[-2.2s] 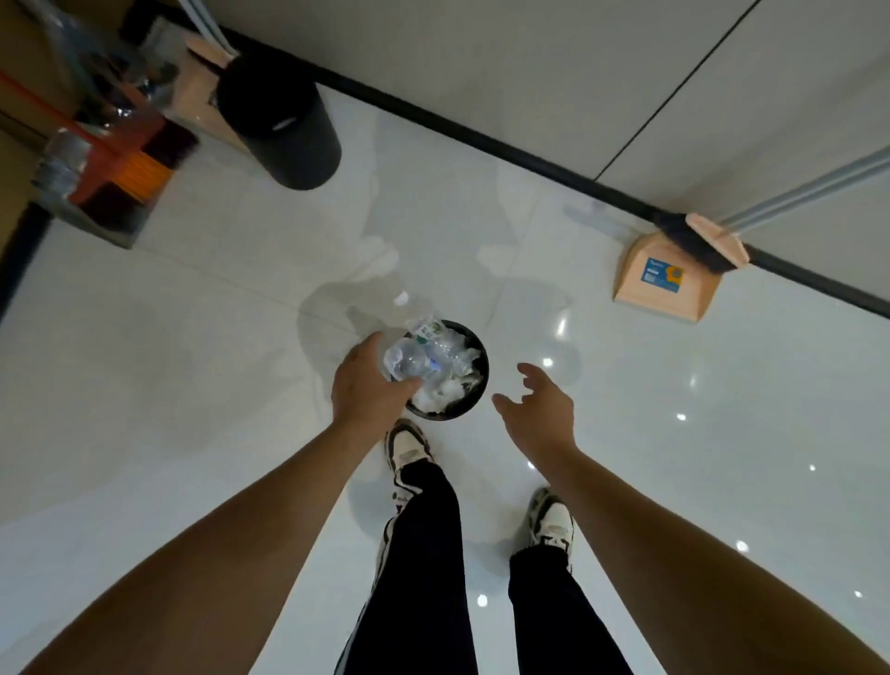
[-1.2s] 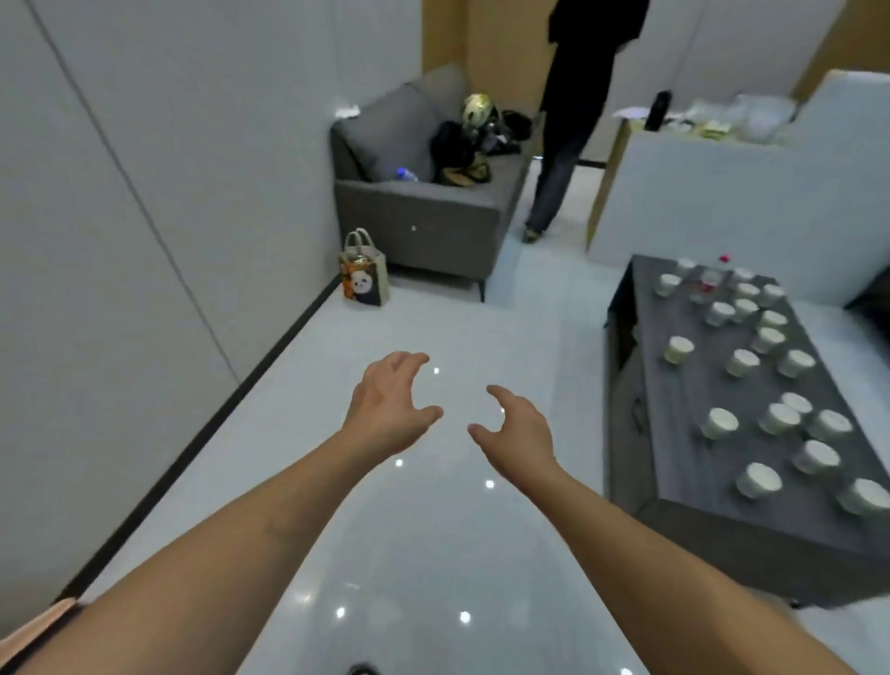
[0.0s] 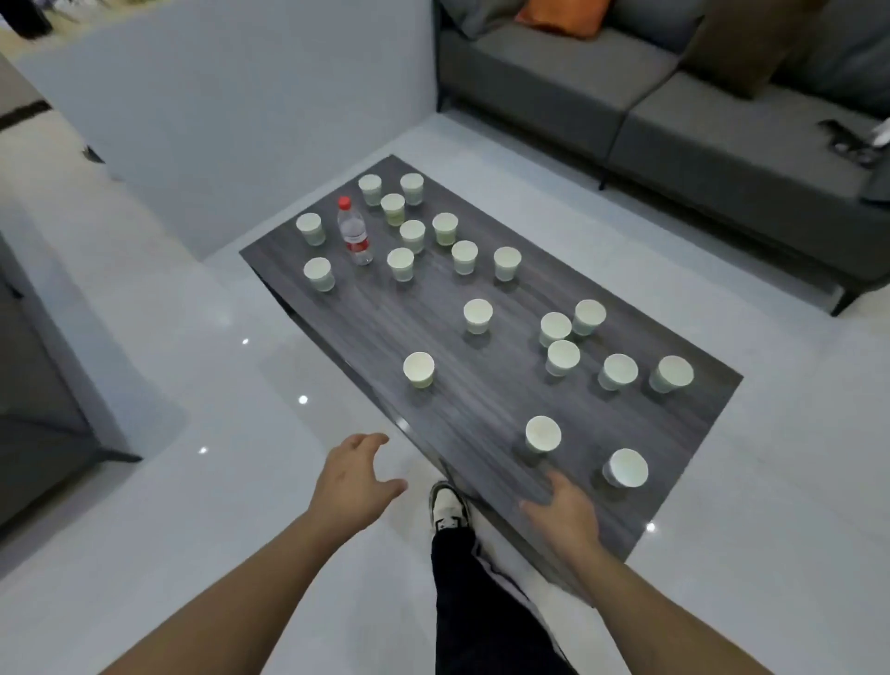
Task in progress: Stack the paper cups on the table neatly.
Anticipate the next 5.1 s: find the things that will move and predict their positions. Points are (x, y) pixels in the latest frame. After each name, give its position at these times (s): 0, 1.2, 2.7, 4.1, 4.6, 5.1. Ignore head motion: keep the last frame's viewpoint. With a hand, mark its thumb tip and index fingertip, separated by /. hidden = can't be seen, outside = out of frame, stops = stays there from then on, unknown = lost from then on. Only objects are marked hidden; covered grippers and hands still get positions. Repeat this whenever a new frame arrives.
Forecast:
paper cup: (419, 370) (477, 304) (585, 353) (447, 356) (284, 301) (249, 266)
paper cup: (541, 436) (567, 348) (685, 372) hidden hidden hidden
paper cup: (624, 469) (624, 469) (624, 469) (488, 382) (321, 266) (297, 217)
left hand: (405, 476)/(384, 432) (479, 316)/(495, 285) (583, 364)/(599, 327) (446, 367)/(450, 334) (287, 309)/(276, 283) (254, 271)/(240, 248)
right hand: (519, 502)/(542, 476) (556, 340)/(590, 330) (665, 366)/(719, 355) (479, 381)/(498, 372) (314, 270)/(326, 251) (288, 222)/(304, 197)

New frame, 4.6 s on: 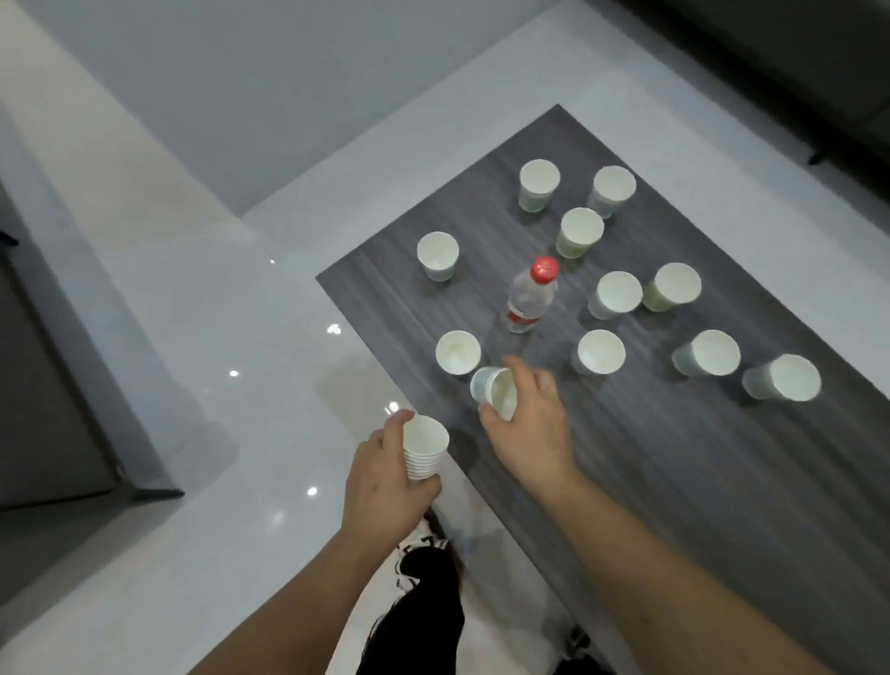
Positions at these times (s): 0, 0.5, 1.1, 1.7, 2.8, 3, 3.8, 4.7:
paper cup: (423, 447) (352, 351) (441, 351) (542, 357) (566, 364) (576, 364) (625, 368) (630, 355)
paper cup: (494, 391) (441, 266) (518, 373) (599, 356) (684, 290) (681, 286) (737, 357) (741, 357)
paper cup: (784, 379) (784, 379) (784, 379) (784, 379) (784, 379) (784, 379) (784, 379) (698, 352)
left hand: (434, 478)/(412, 417) (367, 377)/(340, 324) (447, 375)/(439, 330) (543, 377)/(546, 334) (563, 385)/(568, 339) (572, 385)/(579, 340) (621, 392)/(631, 344) (624, 375)/(633, 325)
right hand: (484, 407)/(503, 361) (422, 275)/(457, 230) (495, 379)/(540, 340) (578, 352)/(623, 328) (663, 290)/(716, 276) (663, 282)/(714, 274) (720, 342)/(780, 338) (731, 342)/(778, 343)

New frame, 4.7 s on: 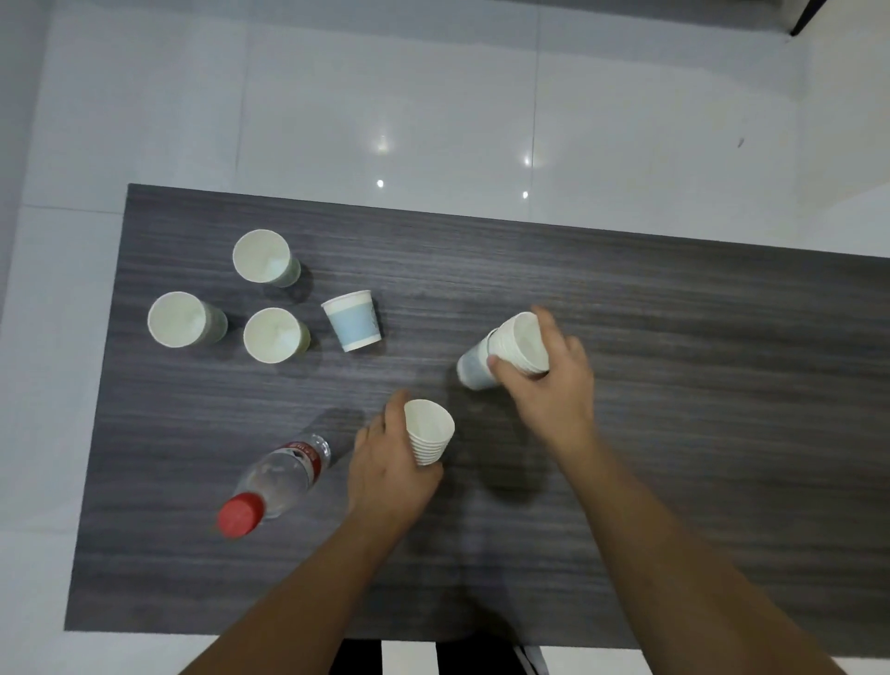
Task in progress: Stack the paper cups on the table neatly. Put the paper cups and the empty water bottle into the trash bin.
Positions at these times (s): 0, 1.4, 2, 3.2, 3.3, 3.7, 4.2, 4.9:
red-capped water bottle: (280, 482) (280, 482) (280, 482) (280, 482) (280, 482) (253, 493) outside hidden
paper cup: (427, 431) (362, 494) (366, 489) (356, 528) (342, 558) (231, 652) outside hidden
paper cup: (353, 320) (281, 328) (143, 297) hidden hidden hidden hidden hidden
left hand: (438, 459)/(406, 395) (379, 520)/(306, 460) (374, 513)/(335, 466) (364, 570)/(319, 511) (359, 589)/(315, 545) outside/(190, 657) outside unknown
right hand: (492, 359)/(531, 308) (271, 362)/(284, 352) (137, 341)/(150, 335) (346, 525)/(358, 533) (301, 570)/(342, 575) (188, 555)/(196, 493) outside unknown

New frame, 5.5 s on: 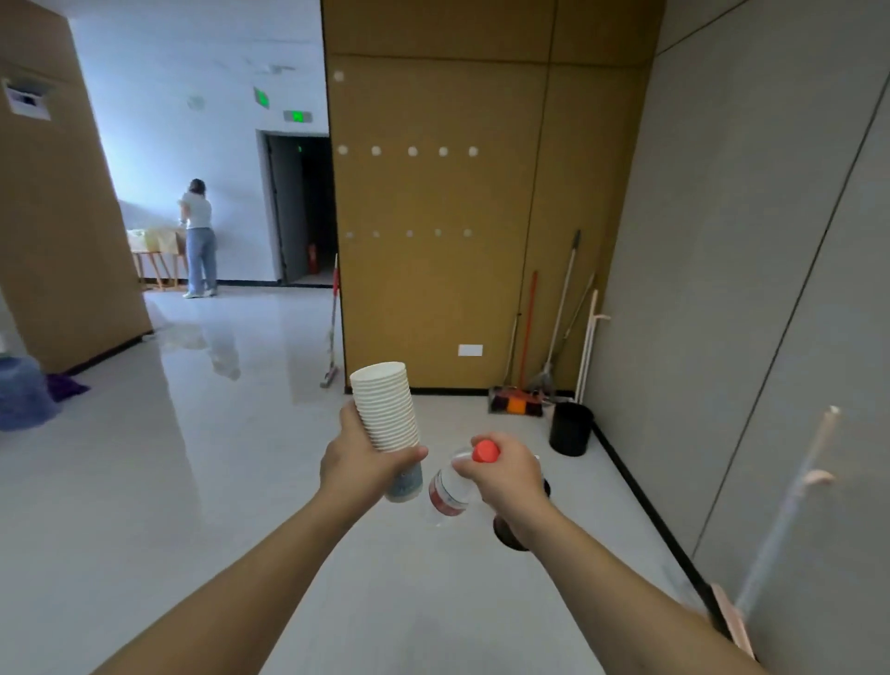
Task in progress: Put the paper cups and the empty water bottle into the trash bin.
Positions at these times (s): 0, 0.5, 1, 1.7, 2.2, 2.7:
red-capped water bottle: (458, 483) (526, 430) (568, 445) (543, 437) (534, 478) (538, 485)
paper cup: (388, 425) (477, 378) (513, 396) (502, 412) (521, 472) (524, 477)
left hand: (428, 448)/(370, 400) (494, 395)/(470, 366) (527, 406)/(507, 390) (511, 416)/(499, 412) (523, 477)/(519, 465) (515, 479)/(519, 468)
right hand: (453, 458)/(469, 440) (534, 415)/(542, 407) (571, 434)/(579, 430) (543, 429)/(551, 433) (536, 479)/(538, 476) (537, 482)/(545, 483)

